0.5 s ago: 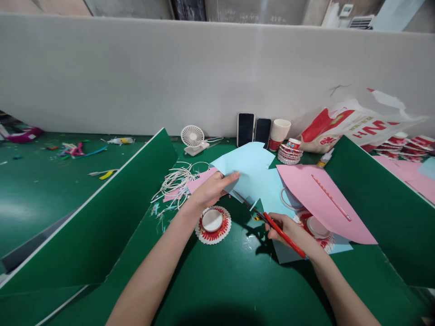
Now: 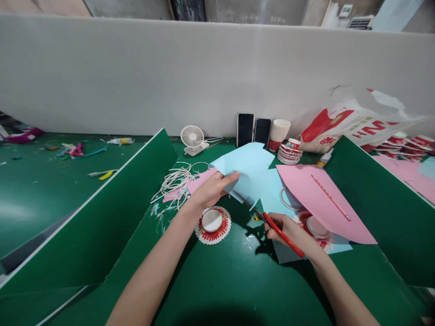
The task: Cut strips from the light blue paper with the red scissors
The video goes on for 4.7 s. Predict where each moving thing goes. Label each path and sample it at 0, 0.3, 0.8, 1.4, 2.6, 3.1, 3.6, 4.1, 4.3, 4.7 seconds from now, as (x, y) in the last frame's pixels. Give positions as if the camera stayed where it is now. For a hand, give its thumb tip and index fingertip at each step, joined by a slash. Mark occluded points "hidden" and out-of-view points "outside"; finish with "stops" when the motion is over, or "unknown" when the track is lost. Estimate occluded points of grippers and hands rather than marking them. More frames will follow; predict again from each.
light blue paper sheet with cut edges: (248, 171) (249, 172) (251, 174) (253, 175) (260, 184) (261, 185) (260, 185) (258, 186) stops

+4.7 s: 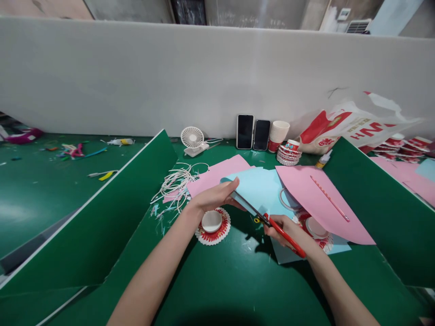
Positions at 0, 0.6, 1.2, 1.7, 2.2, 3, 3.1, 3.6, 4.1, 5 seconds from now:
red-handled scissors: (266, 220) (271, 213) (270, 214) (284, 203) (275, 203) (268, 206) stops
light blue paper sheet with cut edges: (256, 187) (259, 179) (257, 181) (245, 177) (232, 184) stops
narrow light blue paper strip: hidden (245, 181) (246, 187) (249, 193) (248, 212) (225, 178) (226, 178) (236, 194) (252, 221) (250, 211)
left hand: (242, 181)/(251, 195) (250, 182)/(245, 187) (251, 188)/(245, 193) (246, 187)/(244, 191) (249, 204)/(243, 207) (222, 168)/(221, 171) (225, 171)/(223, 174) (241, 194)/(243, 197) (255, 219)/(257, 227) (251, 213)/(249, 219)
right hand: (264, 231)/(270, 235) (267, 219)/(268, 226) (266, 219)/(271, 228) (281, 206)/(276, 216) (271, 210)/(276, 209) (274, 213)/(278, 209) (273, 212)/(278, 209) (288, 212)/(281, 202) (283, 203)/(277, 201) (286, 201)/(285, 196)

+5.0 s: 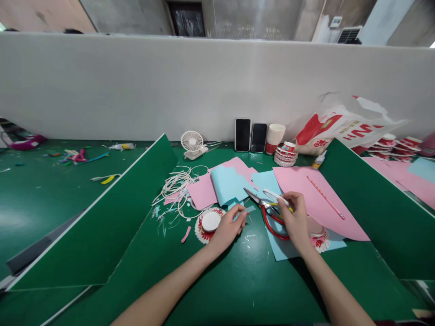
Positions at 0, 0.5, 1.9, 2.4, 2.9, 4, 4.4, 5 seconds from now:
narrow light blue paper strip: (247, 210) (247, 208) (245, 215) (249, 220) stops
thin roll of white tape: (276, 197) (276, 204) (271, 209) (270, 212) (270, 212) (279, 214) stops
left hand: (249, 212)/(247, 218) (242, 206)/(243, 209) (244, 212)/(246, 214) (250, 220)/(254, 222) stops
right hand: (282, 200)/(281, 195) (272, 206)/(270, 192) (264, 219)/(253, 217) (261, 220)/(255, 209) (260, 220)/(256, 210) (263, 216)/(259, 206) (263, 216)/(255, 211) (262, 216)/(256, 217)

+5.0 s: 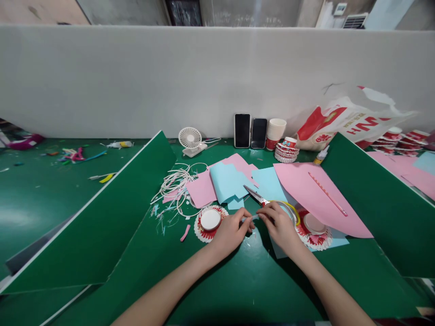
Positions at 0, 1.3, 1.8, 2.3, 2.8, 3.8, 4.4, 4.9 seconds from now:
narrow light blue paper strip: (251, 217) (252, 219) (254, 216) (256, 216) (249, 214) (253, 220) (251, 222) (248, 228)
left hand: (252, 218)/(253, 222) (255, 221)/(260, 225) (249, 214)/(255, 218) (251, 215)/(257, 218) (251, 217)/(252, 204) (253, 221)/(255, 227) stops

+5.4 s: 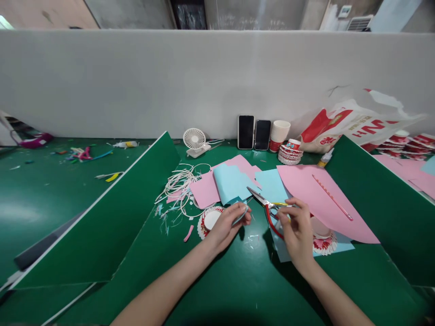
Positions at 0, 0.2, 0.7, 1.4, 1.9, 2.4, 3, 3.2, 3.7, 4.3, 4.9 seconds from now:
narrow light blue paper strip: (240, 216) (250, 216) (245, 217) (259, 220) (261, 217) (261, 216) (248, 204) (244, 201) (242, 199) (240, 180) (252, 183)
thin roll of white tape: (286, 215) (284, 208) (288, 205) (292, 201) stops
left hand: (250, 210)/(252, 215) (252, 211)/(255, 215) (253, 213)/(256, 218) (257, 221)/(257, 224) (257, 220)/(255, 223) (256, 217)/(256, 219) (246, 205)/(244, 210) (242, 202)/(241, 203) (240, 203)/(238, 200) (235, 181)/(234, 184) (248, 182)/(247, 189)
right hand: (281, 215)/(277, 214) (281, 211)/(274, 206) (273, 211)/(265, 205) (265, 216)/(264, 219) (270, 209)/(271, 215) (269, 211)/(269, 212) (280, 213)/(279, 205) (279, 216)/(278, 209) (276, 212)/(280, 208) (268, 227)/(263, 215) (273, 230)/(262, 217)

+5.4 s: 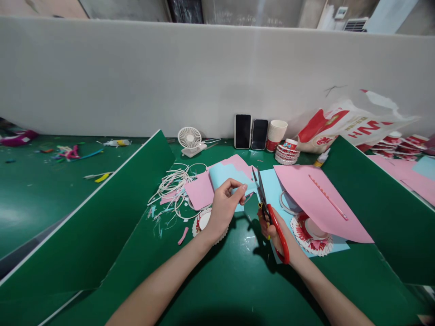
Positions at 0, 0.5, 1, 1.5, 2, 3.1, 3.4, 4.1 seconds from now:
red-handled scissors: (264, 207) (266, 207) (268, 207) (275, 201) (280, 200) (278, 204) (275, 203) (271, 206)
narrow light blue paper strip: (250, 187) (251, 186) (250, 185) (251, 185) (252, 192) (256, 215) (253, 231) (253, 220)
left hand: (246, 185)/(245, 192) (246, 185)/(245, 193) (246, 184)/(245, 190) (246, 184)/(249, 184) (246, 187)/(247, 185) (259, 205)/(258, 210) (257, 217)/(256, 222) (248, 210)/(253, 214)

